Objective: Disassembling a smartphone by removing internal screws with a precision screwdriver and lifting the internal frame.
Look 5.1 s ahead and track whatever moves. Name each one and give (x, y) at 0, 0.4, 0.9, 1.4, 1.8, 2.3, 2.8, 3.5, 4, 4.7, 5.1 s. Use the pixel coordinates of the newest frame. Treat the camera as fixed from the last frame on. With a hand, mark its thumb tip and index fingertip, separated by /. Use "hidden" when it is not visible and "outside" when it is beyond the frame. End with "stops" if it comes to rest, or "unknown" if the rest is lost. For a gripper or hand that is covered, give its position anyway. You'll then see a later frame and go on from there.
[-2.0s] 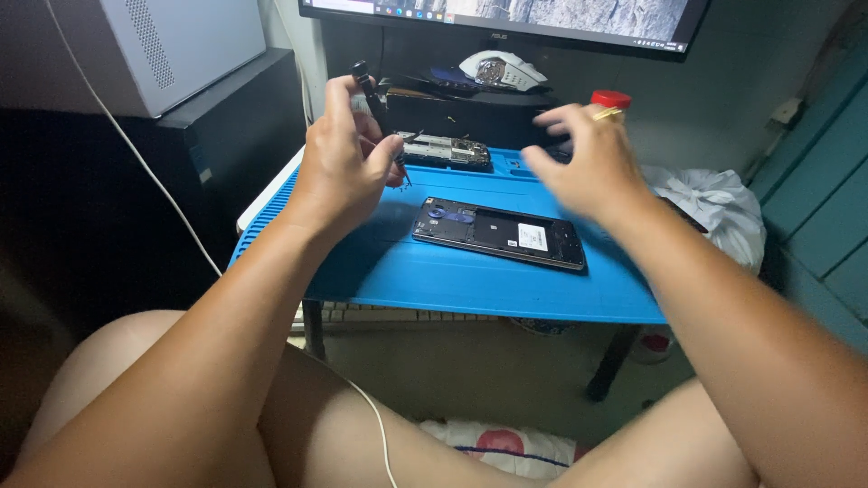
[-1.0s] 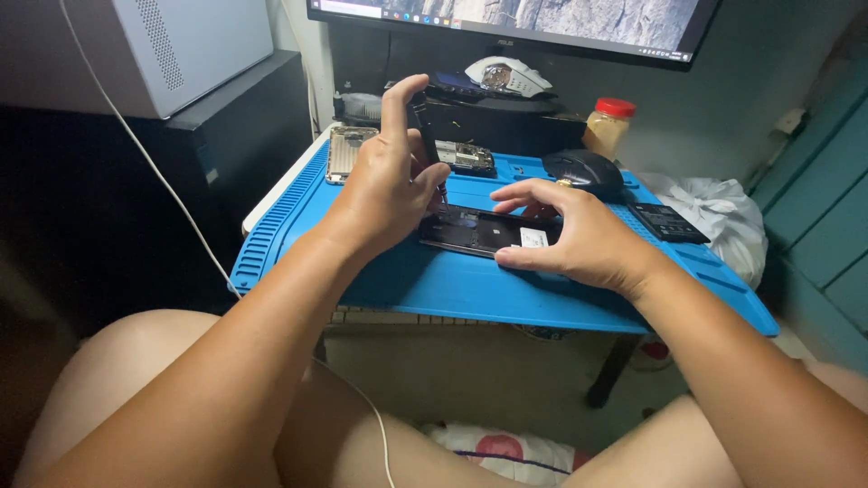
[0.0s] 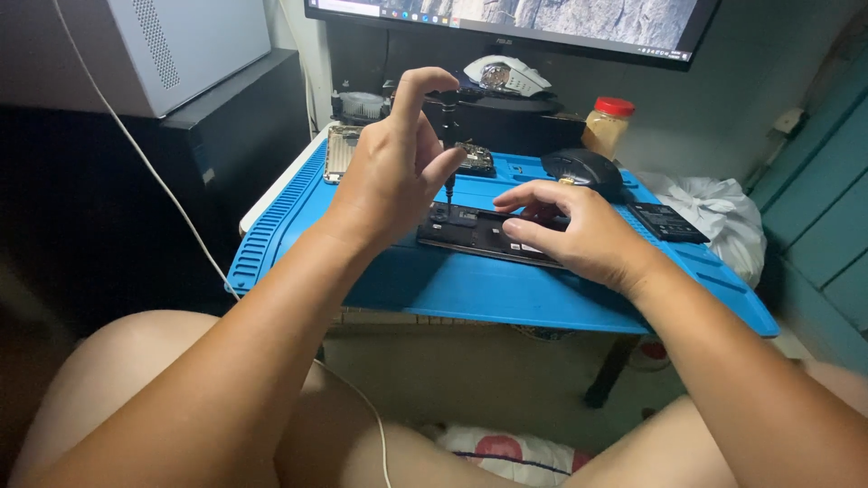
black precision screwdriver: (449, 146) (451, 150) (448, 148) (449, 150) (450, 151) (448, 150) (448, 149) (380, 133) (338, 113) (334, 123) (336, 123)
left hand: (458, 158)/(452, 84) (451, 136)/(456, 87) (460, 126)/(449, 90) (468, 136)/(451, 89) (449, 133)/(453, 89) (444, 136)/(448, 87) (459, 155)/(447, 88) (402, 133)/(379, 126) (360, 111)/(340, 104) (351, 119)/(331, 115) (351, 119)/(333, 115)

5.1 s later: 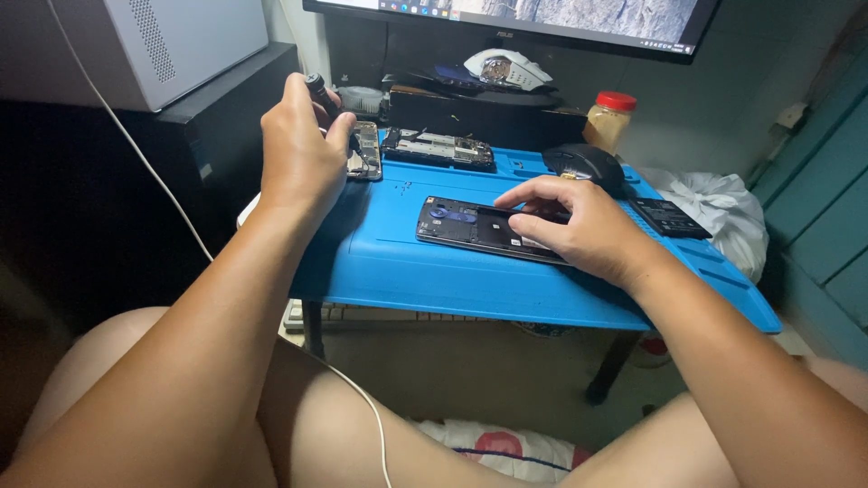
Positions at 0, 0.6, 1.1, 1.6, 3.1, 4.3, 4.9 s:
black precision screwdriver: (335, 117) (335, 115) (336, 118) (336, 119) (454, 145) (482, 144) (484, 147)
left hand: (350, 112)/(332, 108) (351, 113)/(333, 108) (352, 113)/(333, 108) (351, 110)/(332, 106) (468, 145)/(442, 92) (486, 142)/(488, 90) (489, 140)/(490, 95)

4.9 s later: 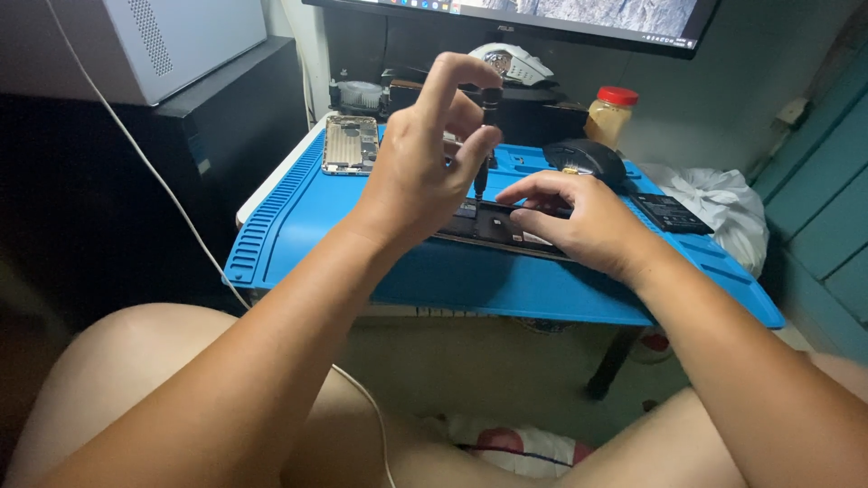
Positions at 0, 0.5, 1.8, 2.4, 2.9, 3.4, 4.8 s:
black precision screwdriver: (486, 141) (485, 139) (479, 140) (452, 124) (374, 115) (361, 111) (472, 149)
left hand: (490, 134)/(491, 87) (478, 134)/(494, 85) (475, 141)/(485, 83) (470, 132)/(437, 54) (392, 107)/(364, 108) (375, 95)/(355, 99) (486, 158)/(477, 89)
right hand: (510, 217)/(495, 205) (509, 216)/(497, 204) (511, 216)/(495, 206) (514, 216)/(497, 204) (515, 215)/(497, 205) (511, 216)/(496, 206) (501, 244)/(492, 197)

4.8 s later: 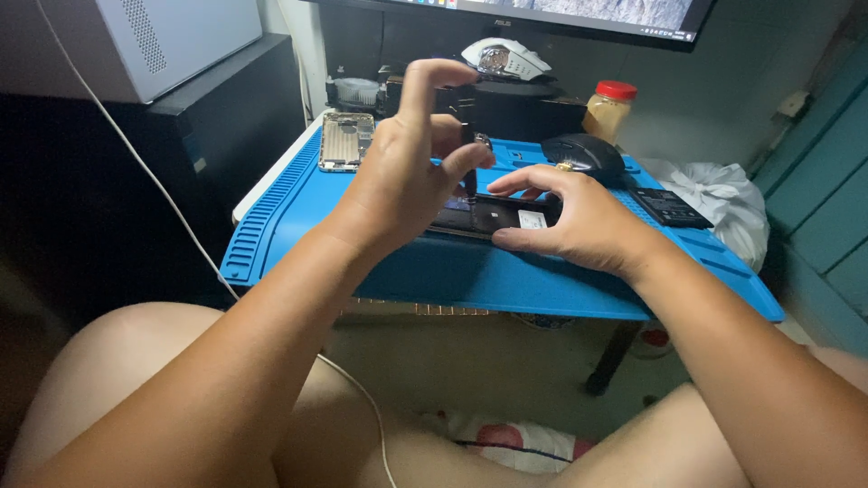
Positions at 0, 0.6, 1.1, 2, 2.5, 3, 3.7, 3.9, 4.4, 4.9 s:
black precision screwdriver: (468, 144) (478, 140) (478, 139) (478, 139) (477, 140) (479, 138) (448, 120) (376, 92) (349, 104) (372, 115)
left hand: (482, 153)/(471, 83) (484, 136)/(488, 85) (477, 132)/(488, 80) (490, 155)/(483, 83) (485, 152)/(486, 81) (483, 171)/(488, 78) (465, 150)/(443, 49) (397, 120)/(388, 90) (366, 112)/(350, 98) (389, 129)/(348, 49)

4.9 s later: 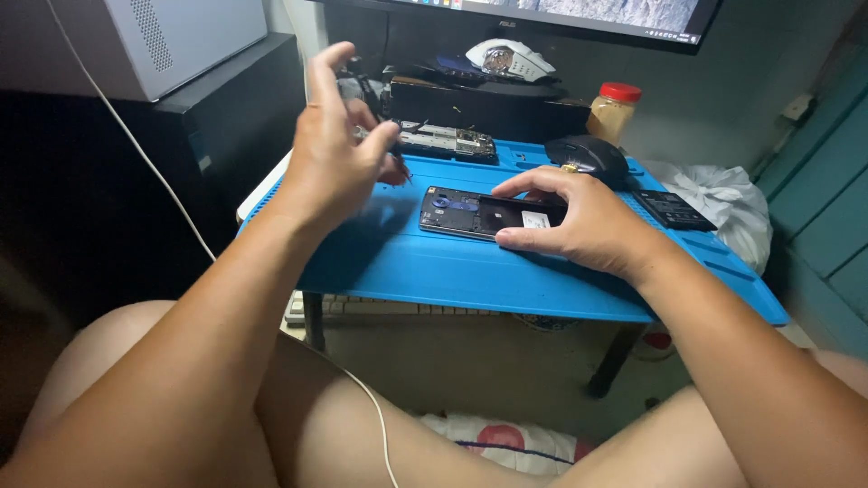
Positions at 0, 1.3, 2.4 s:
black precision screwdriver: (378, 115) (406, 141) (423, 133)
left hand: (396, 129)/(356, 49) (419, 155)/(401, 82) (444, 131)/(424, 63)

